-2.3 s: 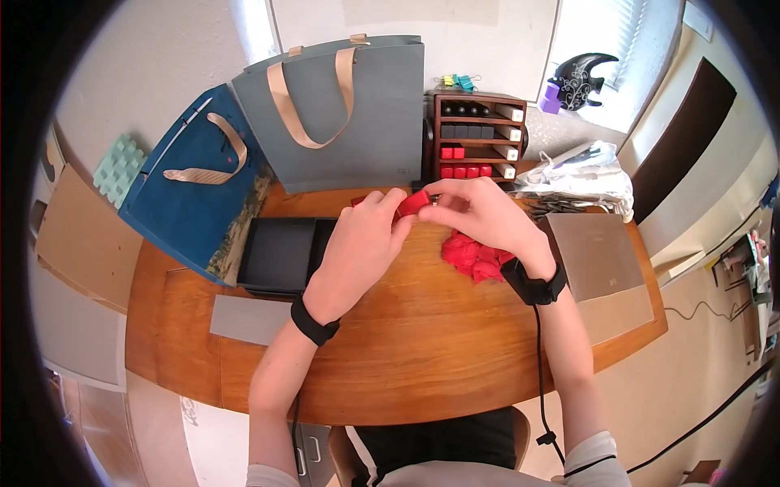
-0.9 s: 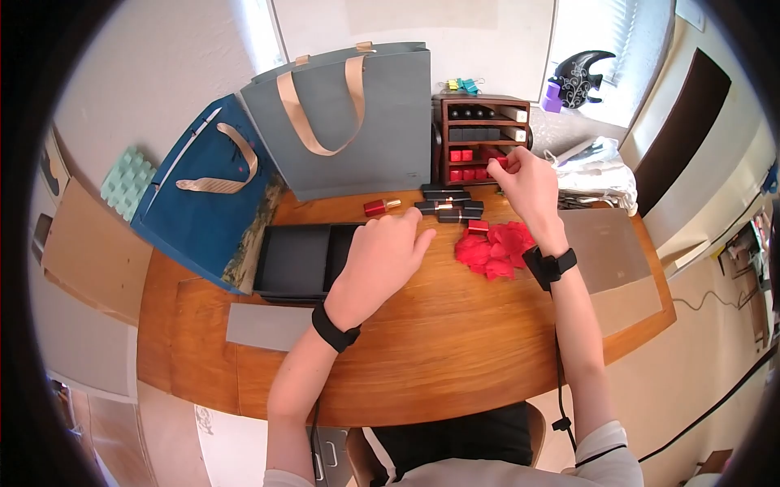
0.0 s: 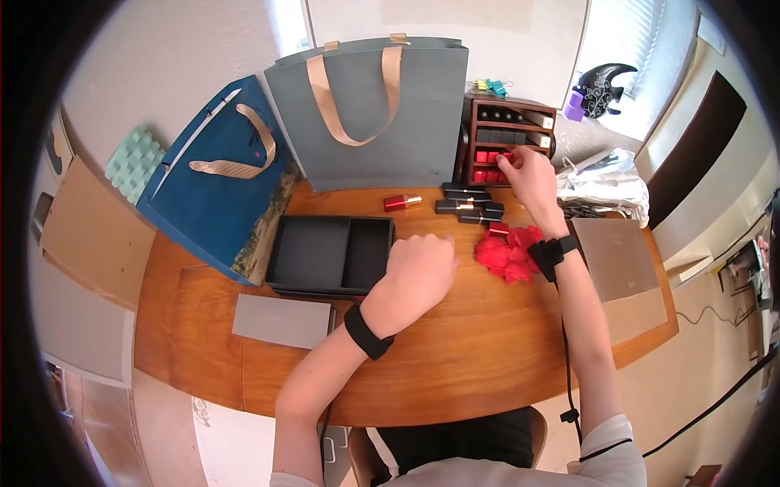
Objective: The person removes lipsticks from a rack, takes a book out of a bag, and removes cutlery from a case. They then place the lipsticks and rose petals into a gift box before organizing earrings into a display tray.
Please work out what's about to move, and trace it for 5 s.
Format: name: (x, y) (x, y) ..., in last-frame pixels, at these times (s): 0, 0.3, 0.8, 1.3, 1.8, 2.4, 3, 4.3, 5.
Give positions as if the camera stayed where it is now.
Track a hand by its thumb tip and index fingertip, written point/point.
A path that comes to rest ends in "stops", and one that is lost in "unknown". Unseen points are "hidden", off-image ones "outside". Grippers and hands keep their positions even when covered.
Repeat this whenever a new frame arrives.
red lipstick: (400, 202) (400, 202) (400, 202) (400, 202) (400, 202) (401, 205) (444, 205) (452, 201) (456, 203)
red lipstick cap: (498, 229) (498, 229) (501, 225) (486, 215) (420, 194) (421, 210) (488, 206) (475, 197) (476, 200)
left hand: (455, 262)/(439, 258) (462, 272)/(449, 266) (478, 290)/(463, 287) (505, 283)/(491, 282) (506, 278)/(489, 280) (502, 276)/(488, 275) (450, 220)/(440, 184) (458, 209)/(457, 189) (457, 214)/(456, 193)
right hand: (501, 157)/(511, 157) (499, 156)/(508, 159) (497, 233)/(499, 221) (485, 226)/(486, 206) (409, 198)/(417, 187) (416, 217)/(427, 213) (466, 217)/(463, 203) (468, 224)/(452, 173) (473, 207)/(464, 205)

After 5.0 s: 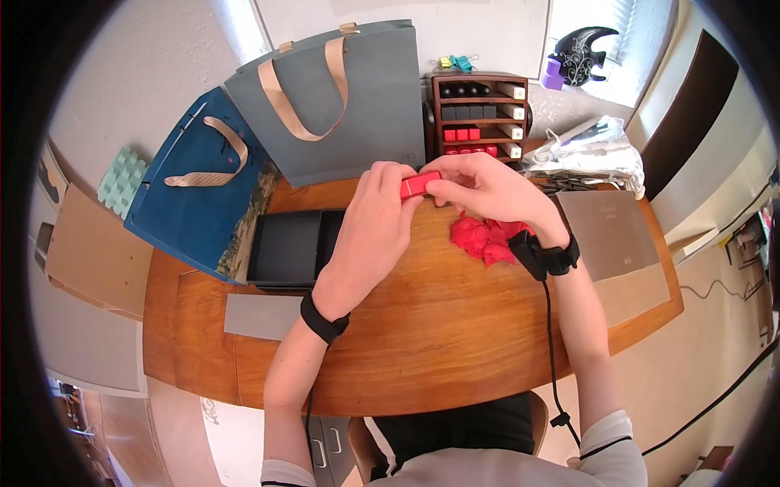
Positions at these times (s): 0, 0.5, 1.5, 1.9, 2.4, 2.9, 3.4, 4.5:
red lipstick: (411, 186) (427, 191) (486, 135) stops
red lipstick cap: (427, 181) (446, 184) hidden hidden hidden hidden hidden hidden
black square lipstick: (441, 197) (441, 197) (441, 197) (441, 197) (441, 197) (441, 201) (436, 207) (415, 202)
black lipstick cap: hidden hidden (463, 194) (463, 194) (465, 197) (463, 199) (461, 201) (447, 192)
left hand: (414, 198)/(409, 176) (422, 216)/(408, 170) (435, 240)/(426, 200) (435, 242)/(426, 213) (438, 259)/(425, 250) (431, 258)/(418, 246) (429, 236)/(415, 224) (423, 211)/(420, 189)
right hand: (427, 188)/(423, 188) (452, 187)/(454, 181) (480, 134)/(493, 133) (488, 131)/(494, 129) (469, 203)/(472, 187) (464, 210)/(460, 191) (459, 211)/(456, 196) (446, 205)/(441, 189)

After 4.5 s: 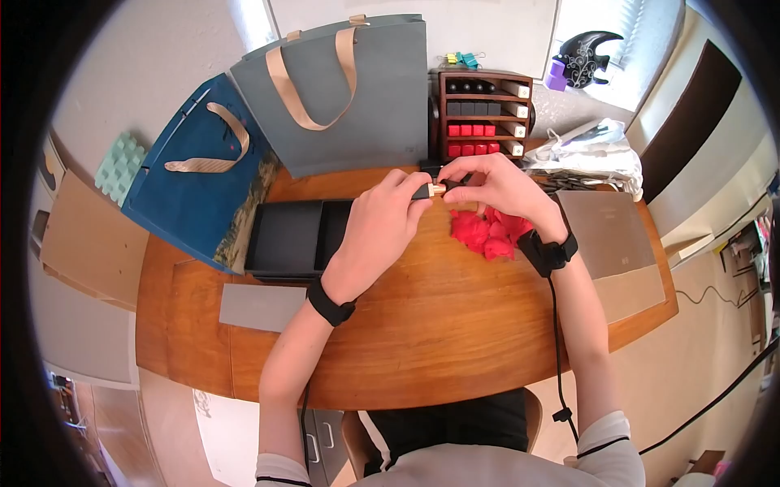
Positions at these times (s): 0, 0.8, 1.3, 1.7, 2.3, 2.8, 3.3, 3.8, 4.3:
black square lipstick: (424, 191) (426, 188) (426, 187) (427, 187) (429, 190) (428, 187) (436, 185) (525, 94) (519, 91)
black lipstick cap: (453, 184) (446, 184) (443, 181) (442, 183) (442, 186) (438, 180) (446, 178) hidden hidden
left hand: (427, 203)/(424, 181) (429, 199)/(423, 179) (429, 199)/(422, 181) (429, 200)/(419, 180) (430, 204)/(419, 186) (426, 203)/(413, 190) (436, 208)/(422, 182) (450, 232)/(439, 207) (455, 242)/(441, 233)
right hand: (449, 198)/(444, 182) (454, 198)/(441, 176) (450, 196)/(440, 172) (453, 195)/(447, 177) (446, 201)/(443, 182) (443, 189)/(438, 181) (448, 187)/(449, 174) (530, 103)/(544, 93) (517, 95)/(531, 85)

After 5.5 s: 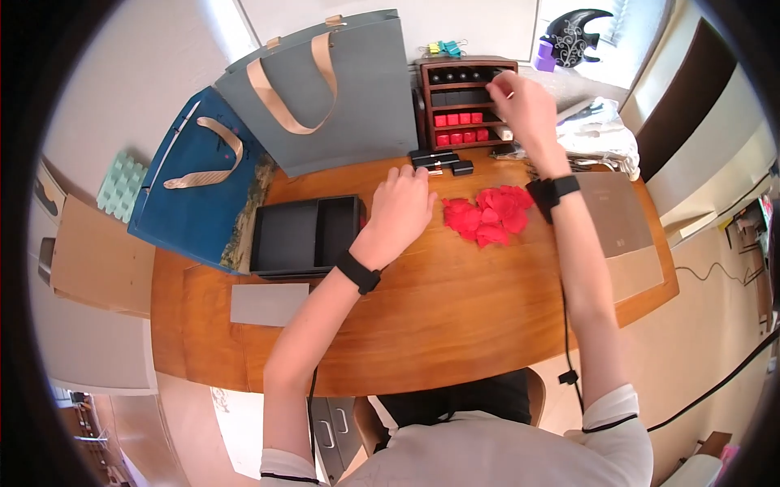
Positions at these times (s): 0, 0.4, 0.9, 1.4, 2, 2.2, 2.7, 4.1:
black square lipstick: (428, 172) (412, 175) (431, 182) (430, 193) (414, 173) (411, 169) (414, 174) (508, 130)
black lipstick cap: (462, 167) (464, 168) (464, 168) (458, 174) (434, 162) (428, 159) (428, 167) hidden
left hand: (431, 194)/(421, 177) (437, 200)/(433, 173) (423, 201)/(424, 188) (428, 204)/(421, 192) (421, 180)/(409, 164) (417, 174)/(403, 159) (426, 181)/(416, 160) (432, 191)/(429, 184)
right hand: (490, 90)/(493, 84) (467, 177)/(463, 165) (469, 179)/(461, 163) (455, 184)/(453, 166) (437, 178)/(425, 155) (438, 172)/(427, 148) (437, 177)/(429, 157) (516, 139)/(522, 121)

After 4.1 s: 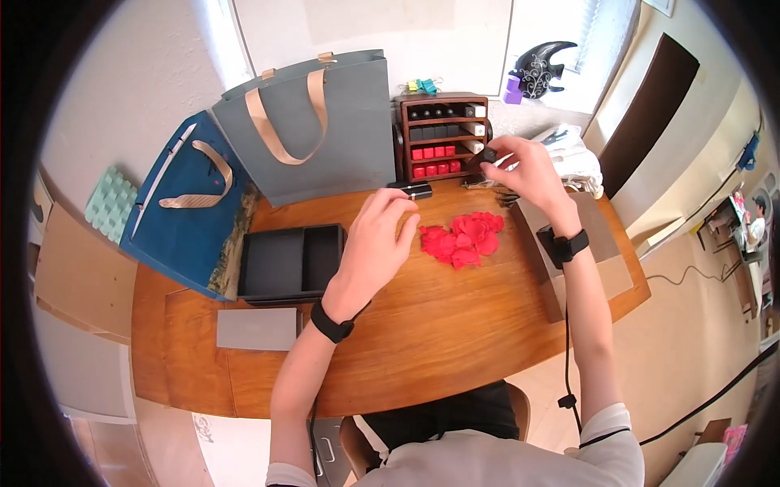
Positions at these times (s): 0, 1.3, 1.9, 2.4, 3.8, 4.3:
black square lipstick: (479, 161) (472, 134) stops
left hand: (414, 218)/(410, 211) (415, 222)/(408, 218) (425, 229)/(415, 226) (438, 261)/(431, 251) (431, 264)/(424, 251) (423, 245)/(415, 229)
right hand: (486, 168)/(492, 151) (471, 143)/(474, 130) (467, 132)/(470, 125) (426, 199)/(424, 184) (418, 208)/(423, 196) (422, 208)/(424, 204)

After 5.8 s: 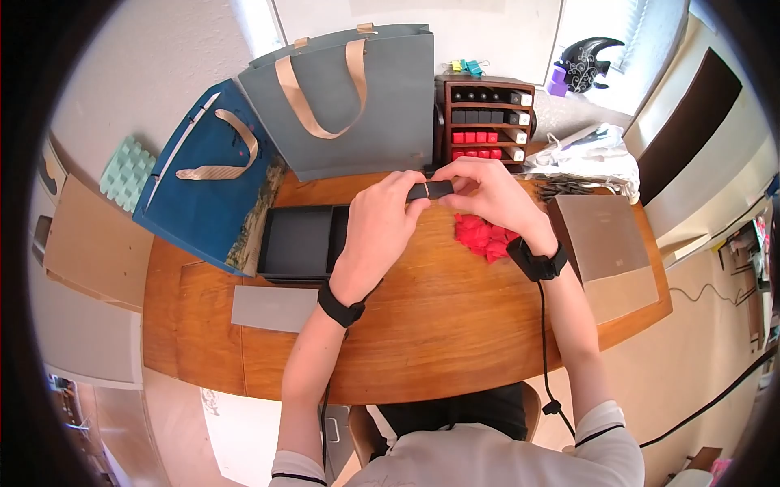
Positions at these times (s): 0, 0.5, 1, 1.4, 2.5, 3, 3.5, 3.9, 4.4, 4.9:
black square lipstick: (424, 190) (435, 186) (507, 161) (516, 138) stops
black round lipstick: (442, 171) (442, 171) (442, 171) (442, 171) (442, 171) (443, 183) (460, 194) (457, 188) (427, 196) (429, 197)
left hand: (425, 200)/(420, 180) (433, 196)/(425, 178) (471, 242)/(460, 223) (473, 255)/(461, 240) (466, 257)/(452, 243) (464, 259)/(452, 246) (459, 249)/(444, 236) (446, 236)/(434, 211) (418, 208)/(416, 186) (424, 211)/(418, 188)
right hand: (447, 203)/(438, 179) (457, 197)/(449, 175) (518, 167)/(521, 146) (528, 151)/(530, 139) (464, 179)/(461, 164) (445, 190)/(443, 171) (457, 202)/(463, 191) (454, 195)/(456, 179) (423, 197)/(415, 181) (423, 204)/(412, 179)

